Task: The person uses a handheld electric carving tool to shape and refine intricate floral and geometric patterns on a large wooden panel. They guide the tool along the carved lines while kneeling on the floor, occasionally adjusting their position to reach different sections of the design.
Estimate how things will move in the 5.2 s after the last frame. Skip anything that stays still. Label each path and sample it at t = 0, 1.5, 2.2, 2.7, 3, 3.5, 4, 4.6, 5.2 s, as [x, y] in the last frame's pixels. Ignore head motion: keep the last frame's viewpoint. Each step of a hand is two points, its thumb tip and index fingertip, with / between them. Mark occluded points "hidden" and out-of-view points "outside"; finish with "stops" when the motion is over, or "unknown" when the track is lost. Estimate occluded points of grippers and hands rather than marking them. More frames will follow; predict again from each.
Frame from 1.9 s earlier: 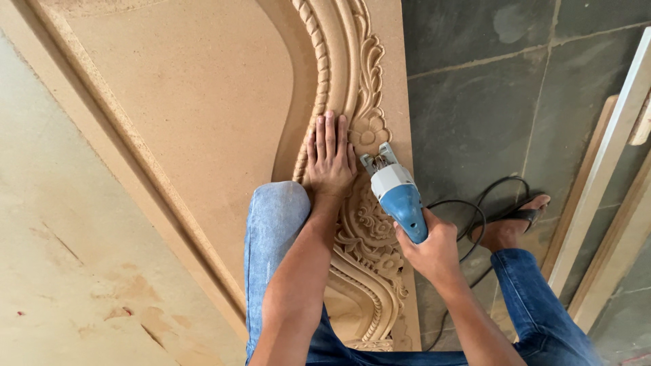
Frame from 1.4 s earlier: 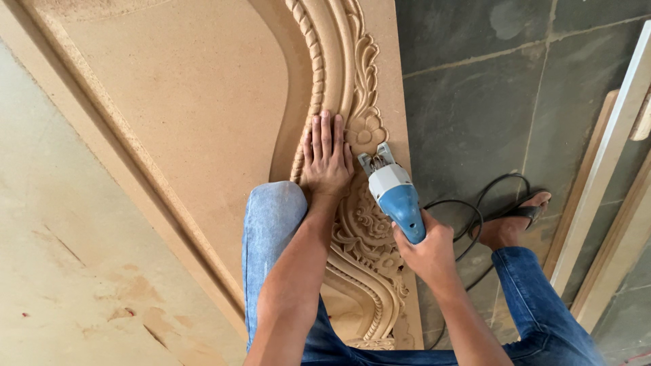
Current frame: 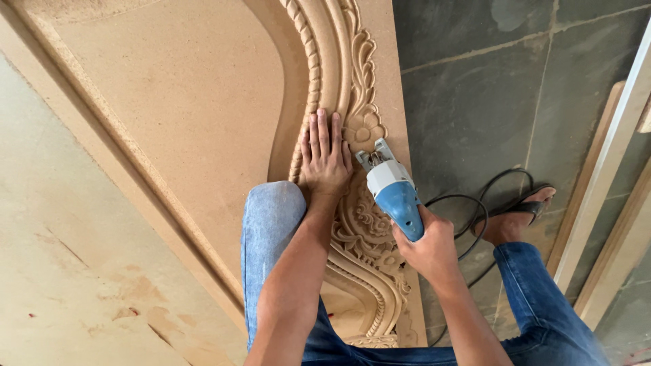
blue and grey corded jigsaw: [393, 191] [393, 192] [393, 188] [387, 188] [383, 203] [378, 200] [374, 199] [374, 200] [367, 205]
left hand: [344, 141]/[333, 113] [342, 141]/[332, 112] [342, 139]/[332, 110] [339, 139]/[329, 111] [342, 151]/[331, 123] [327, 152]/[312, 126] [330, 168]/[335, 156] [332, 165]/[328, 162] [330, 165]/[330, 155]
right hand: [394, 222]/[405, 220] [396, 223]/[407, 218] [398, 219]/[411, 213] [387, 219]/[396, 217] [385, 237]/[389, 227] [380, 231]/[387, 221] [377, 229]/[387, 217] [378, 232]/[387, 222] [365, 237]/[374, 225]

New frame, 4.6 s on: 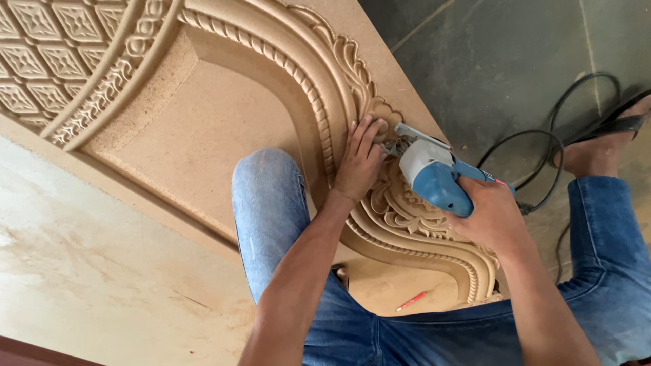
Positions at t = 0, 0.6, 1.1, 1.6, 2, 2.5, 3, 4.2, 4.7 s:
blue and grey corded jigsaw: [433, 175] [427, 182] [427, 187] [431, 185] [429, 186] [418, 186] [416, 197] [410, 193] [408, 194]
left hand: [384, 152]/[378, 151] [383, 153]/[380, 144] [380, 153]/[381, 144] [380, 155]/[380, 147] [376, 154]/[378, 147] [374, 151]/[377, 143] [369, 149]/[369, 118] stops
right hand: [447, 208]/[455, 195] [434, 216]/[443, 201] [429, 221]/[440, 212] [439, 219]/[448, 211] [432, 221]/[442, 209] [416, 222]/[424, 213] [411, 233]/[419, 218] [396, 225]/[404, 219] [394, 223]/[400, 221]

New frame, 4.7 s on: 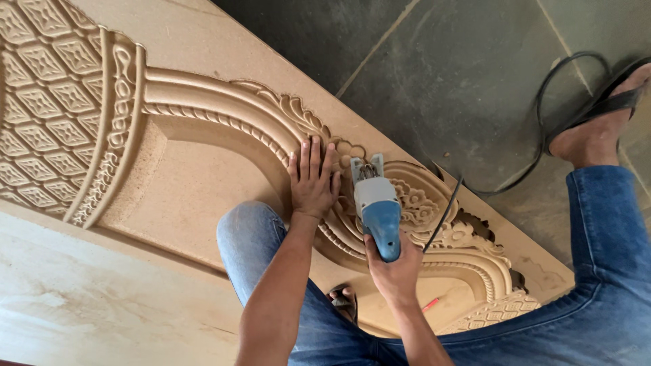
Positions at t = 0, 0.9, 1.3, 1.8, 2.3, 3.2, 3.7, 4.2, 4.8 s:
blue and grey corded jigsaw: [377, 206] [377, 204] [380, 204] [388, 203] [387, 197] [388, 193] stops
right hand: [368, 237]/[375, 233] [368, 233]/[377, 230] [376, 235]/[384, 229] [385, 234]/[394, 229] [388, 230]/[397, 227] [382, 238]/[387, 224] [385, 231]/[390, 229] [380, 230]/[384, 227] [385, 226]/[391, 226]

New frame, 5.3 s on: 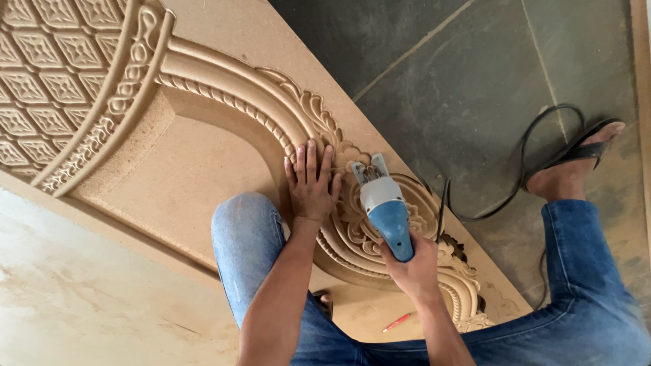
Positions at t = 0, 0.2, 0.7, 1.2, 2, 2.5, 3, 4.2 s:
blue and grey corded jigsaw: [384, 206] [384, 206] [382, 205] [380, 210] [365, 218] [363, 226] [362, 227] [366, 224]
left hand: [337, 173]/[329, 146] [337, 172]/[328, 146] [336, 172]/[327, 146] [332, 174]/[323, 149] [319, 168]/[307, 139] stops
right hand: [383, 242]/[388, 244] [381, 242]/[385, 243] [376, 241]/[383, 242] [373, 246]/[378, 239] [355, 253]/[359, 258] [349, 258]/[350, 263] [344, 254]/[344, 259] [350, 254]/[354, 255]

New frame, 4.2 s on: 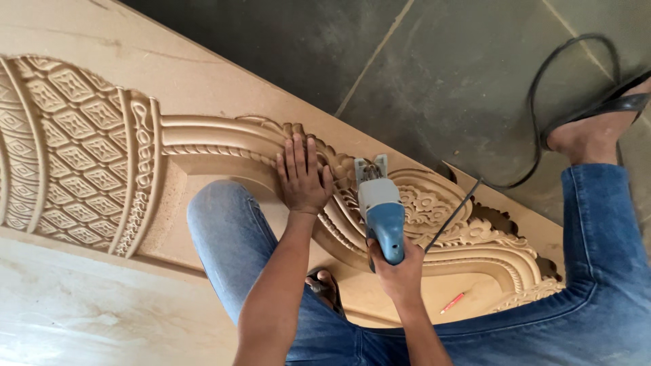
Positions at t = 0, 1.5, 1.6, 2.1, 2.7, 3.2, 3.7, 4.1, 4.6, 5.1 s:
blue and grey corded jigsaw: [381, 208] [383, 205] [383, 204] [386, 204] [388, 201] [391, 195] [394, 192] [397, 189] [420, 168] [426, 168]
left hand: [325, 165]/[309, 139] [325, 162]/[310, 136] [325, 163]/[310, 136] [327, 163]/[311, 137] [329, 162]/[310, 135] [330, 159]/[310, 133] [331, 157]/[310, 130] [336, 156]/[311, 129] [337, 155]/[308, 133] [342, 152]/[311, 131]
right hand: [371, 241]/[376, 242] [373, 237]/[380, 240] [374, 236]/[383, 242] [378, 235]/[387, 241] [383, 236]/[390, 232] [394, 232]/[399, 229] [397, 228]/[403, 230] [400, 225]/[409, 227] [423, 200]/[433, 193] [431, 204]/[440, 206]

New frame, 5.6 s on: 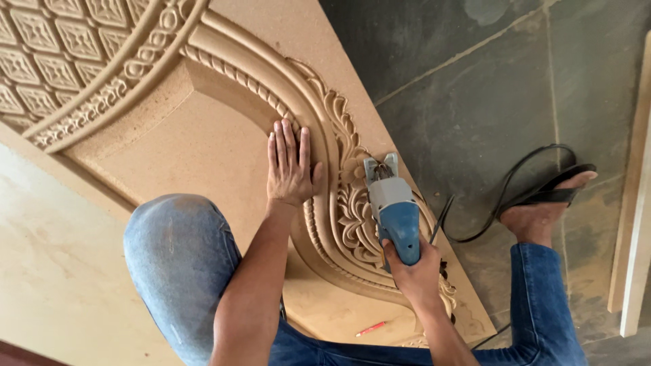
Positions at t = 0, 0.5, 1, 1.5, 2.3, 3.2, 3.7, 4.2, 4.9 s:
blue and grey corded jigsaw: [395, 207] [396, 198] [395, 191] [389, 197] [391, 196] [389, 186] stops
left hand: [320, 162]/[301, 127] [320, 159]/[303, 124] [324, 159]/[304, 127] [317, 169]/[297, 138] [316, 170]/[294, 137] [316, 170]/[297, 139] stops
right hand: [386, 241]/[390, 241] [397, 234]/[401, 224] [397, 226]/[402, 219] [395, 236]/[398, 225] [400, 230]/[404, 212] [401, 220]/[409, 207] [403, 228]/[411, 206] [405, 227]/[408, 208] [412, 223]/[417, 205]

